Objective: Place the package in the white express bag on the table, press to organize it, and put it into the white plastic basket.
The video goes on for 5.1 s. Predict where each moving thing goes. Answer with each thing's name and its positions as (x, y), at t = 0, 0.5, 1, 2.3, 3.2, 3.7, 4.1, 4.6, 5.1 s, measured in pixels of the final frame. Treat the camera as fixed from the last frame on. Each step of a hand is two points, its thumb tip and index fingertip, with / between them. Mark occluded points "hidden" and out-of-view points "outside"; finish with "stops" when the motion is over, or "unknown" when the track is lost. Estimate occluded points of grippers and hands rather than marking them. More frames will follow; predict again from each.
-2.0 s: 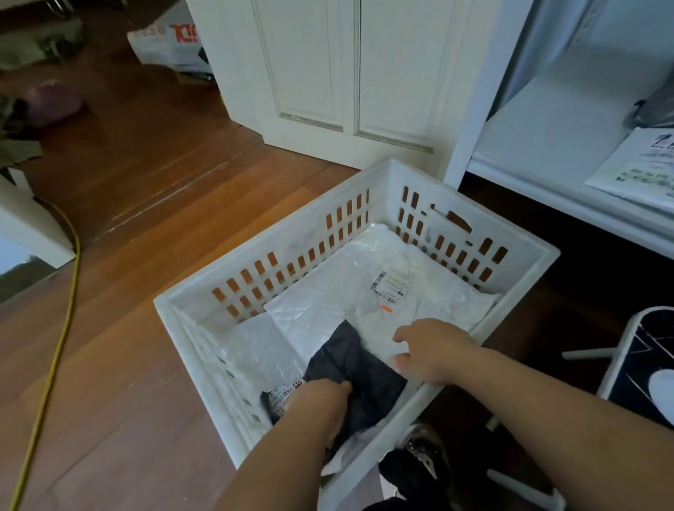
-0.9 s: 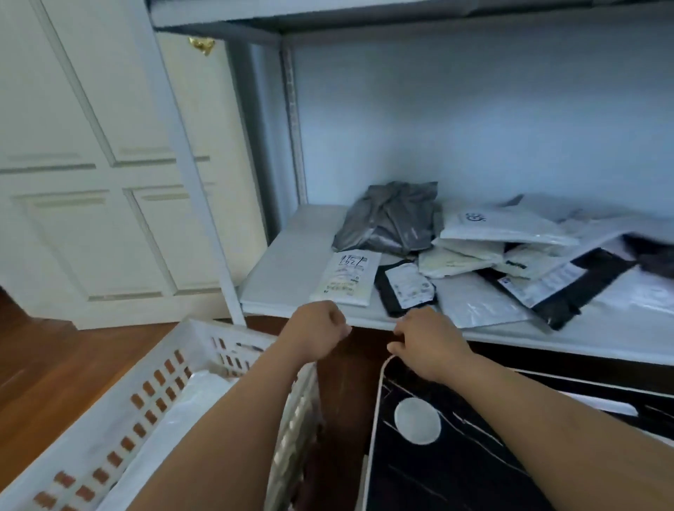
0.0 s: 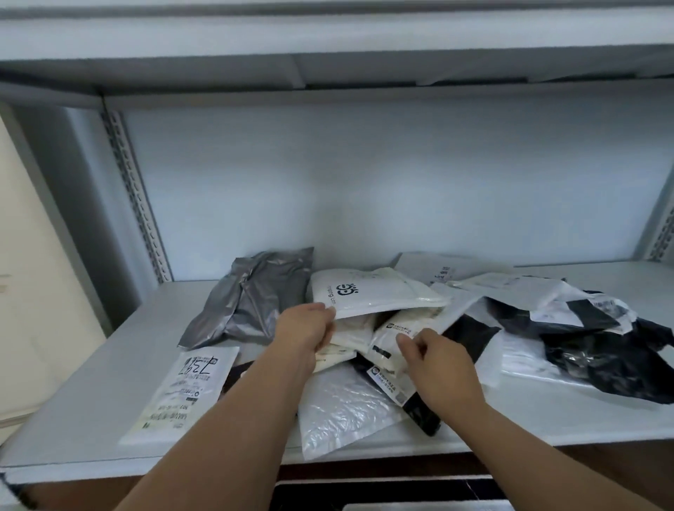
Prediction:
large white dangdang mailer: (374, 292) (429, 326) outside outside outside outside outside outside outside
left hand: (334, 310)/(333, 302) (451, 428)/(448, 433) outside outside outside outside outside outside outside
right hand: (399, 330)/(412, 359) (459, 337)/(438, 324) outside outside outside outside outside outside outside

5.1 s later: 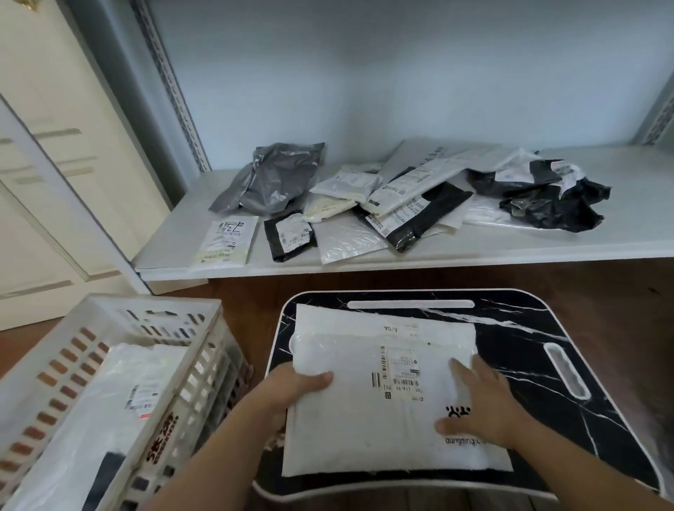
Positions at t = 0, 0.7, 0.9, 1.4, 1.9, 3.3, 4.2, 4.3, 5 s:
large white dangdang mailer: (388, 392) (200, 233) (100, 267) (126, 468) outside (62, 491) stops
narrow white mailer with yellow mark: (413, 183) (413, 183) (413, 183) (413, 183) (413, 183) (413, 183) (416, 184) (414, 189) (371, 326)
left hand: (339, 383)/(330, 377) (11, 260)/outside outside (29, 508)/(35, 508) outside (173, 310)/(153, 283) (362, 240)/(355, 228) (357, 236)/(351, 229) (355, 307)/(351, 300)
right hand: (424, 428)/(452, 355) (164, 245)/(163, 235) (64, 278)/(66, 264) (86, 427)/(103, 381) (95, 460)/(109, 425) (241, 321)/(252, 298) (385, 190)/(384, 188) (386, 190)/(382, 192) (408, 341)/(402, 314)

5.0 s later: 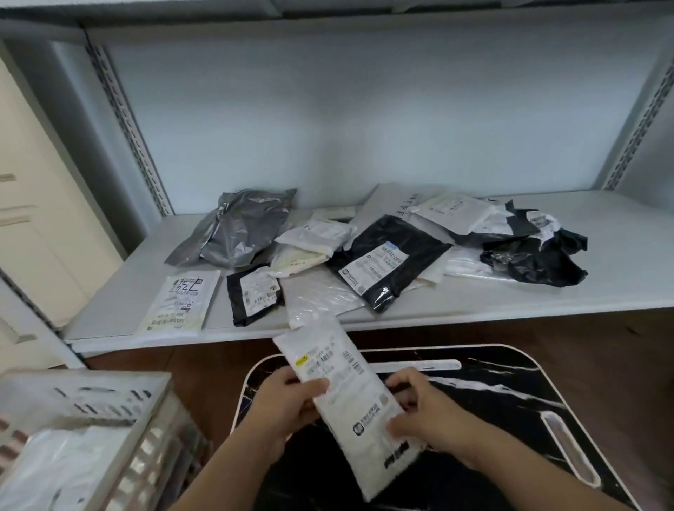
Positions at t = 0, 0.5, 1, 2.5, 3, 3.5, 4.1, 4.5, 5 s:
narrow white mailer with yellow mark: (348, 402) (348, 486) (352, 458) (352, 455) (360, 461) (334, 456) (256, 404) (98, 374) (48, 495)
left hand: (326, 391)/(323, 379) (347, 483)/(336, 414) (357, 487)/(346, 424) (363, 458)/(357, 415) (333, 479)/(301, 409) (336, 445)/(333, 424) (265, 462)/(261, 428) (91, 433)/(101, 397) outside
right hand: (391, 434)/(383, 396) (371, 436)/(369, 420) (369, 445)/(379, 422) (362, 448)/(363, 420) (376, 485)/(377, 421) (342, 489)/(340, 462) (245, 408)/(246, 399) (76, 410)/(69, 394) (75, 469)/(107, 443)

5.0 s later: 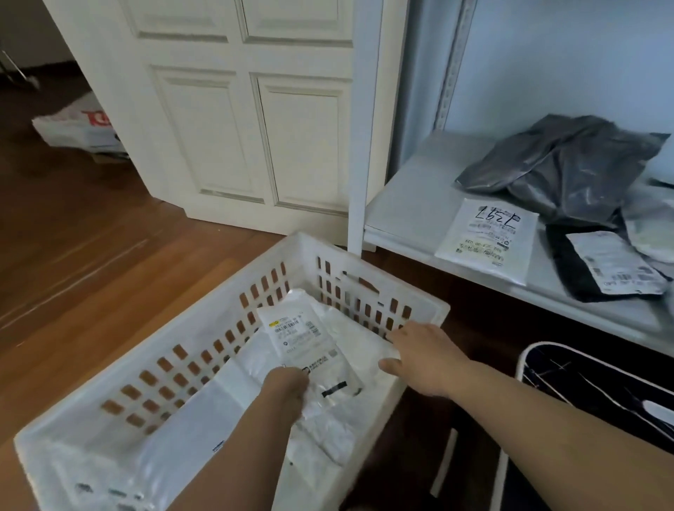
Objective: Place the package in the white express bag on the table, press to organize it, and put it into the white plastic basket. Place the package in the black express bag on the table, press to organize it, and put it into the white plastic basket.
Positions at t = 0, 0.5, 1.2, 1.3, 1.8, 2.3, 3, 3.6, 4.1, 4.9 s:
narrow white mailer with yellow mark: (311, 350) (347, 344) (342, 335) stops
left hand: (303, 384)/(307, 380) (370, 377)/(362, 328) (369, 364)/(382, 323) (380, 351)/(384, 317) (566, 315)/(571, 316) outside outside outside/(652, 509) outside outside
right hand: (375, 358)/(389, 344) (376, 346)/(376, 317) (375, 346)/(378, 311) (388, 359)/(392, 318) outside outside outside outside outside outside

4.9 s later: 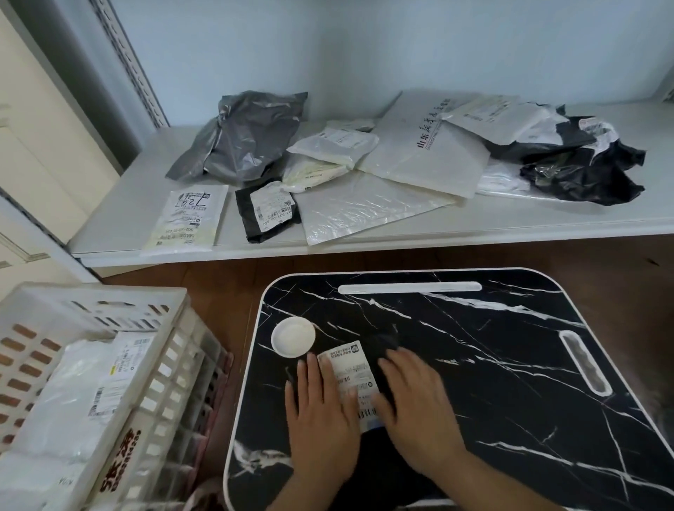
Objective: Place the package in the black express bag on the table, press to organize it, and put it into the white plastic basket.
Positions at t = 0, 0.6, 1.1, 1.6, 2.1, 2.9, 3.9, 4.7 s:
black express bag with blue-marked label: (363, 406) (365, 410) (364, 414) (366, 414) (370, 415) (386, 430) (361, 397) (360, 400)
left hand: (347, 380)/(323, 357) (356, 400)/(335, 374) (355, 399)/(338, 378) (355, 402)/(342, 384) (364, 404)/(344, 362) (328, 382)/(332, 381) (358, 387)/(355, 362) (327, 391)/(297, 373)
right hand: (373, 383)/(384, 367) (362, 405)/(369, 367) (363, 406)/(366, 373) (364, 410)/(354, 363) (373, 450)/(384, 400) (409, 386)/(429, 357) (362, 402)/(379, 376) (382, 402)/(379, 348)

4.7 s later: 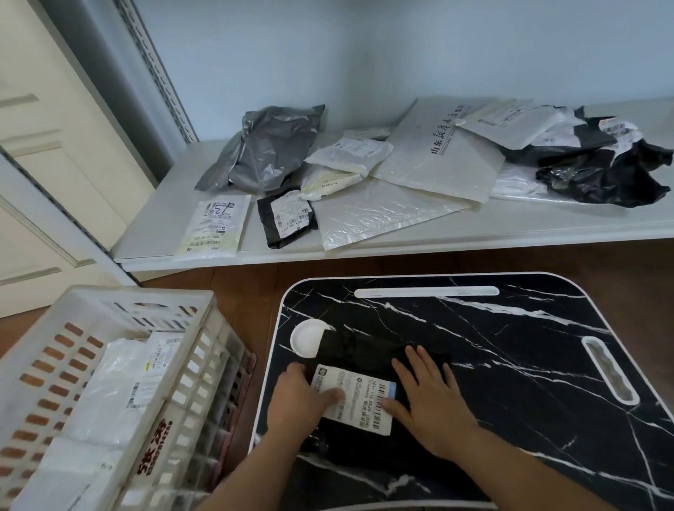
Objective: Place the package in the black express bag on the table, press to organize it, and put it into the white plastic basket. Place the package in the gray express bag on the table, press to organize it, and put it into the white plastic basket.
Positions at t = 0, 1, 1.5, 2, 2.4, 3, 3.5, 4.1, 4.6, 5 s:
black express bag with blue-marked label: (374, 400) (171, 279) (106, 393) (158, 415) (158, 414) (141, 376) stops
gray express bag: (265, 150) (265, 150) (265, 150) (265, 150) (265, 150) (265, 150) (265, 150) (265, 150) (250, 83) (315, 124)
left hand: (342, 390)/(313, 373) (47, 333)/(62, 340) (91, 398)/(88, 410) (138, 431)/(70, 412) (187, 432)/(164, 402) (149, 351)/(142, 350) (236, 248)/(238, 246) (291, 191)/(287, 188) (191, 20)/outside outside
right hand: (392, 401)/(392, 350) (146, 319)/(162, 297) (116, 378)/(134, 338) (127, 393)/(138, 354) (124, 394)/(139, 358) (157, 330)/(169, 301) (339, 263)/(347, 248) (356, 263)/(349, 219) (353, 254)/(362, 208) (411, 73)/(403, 75)

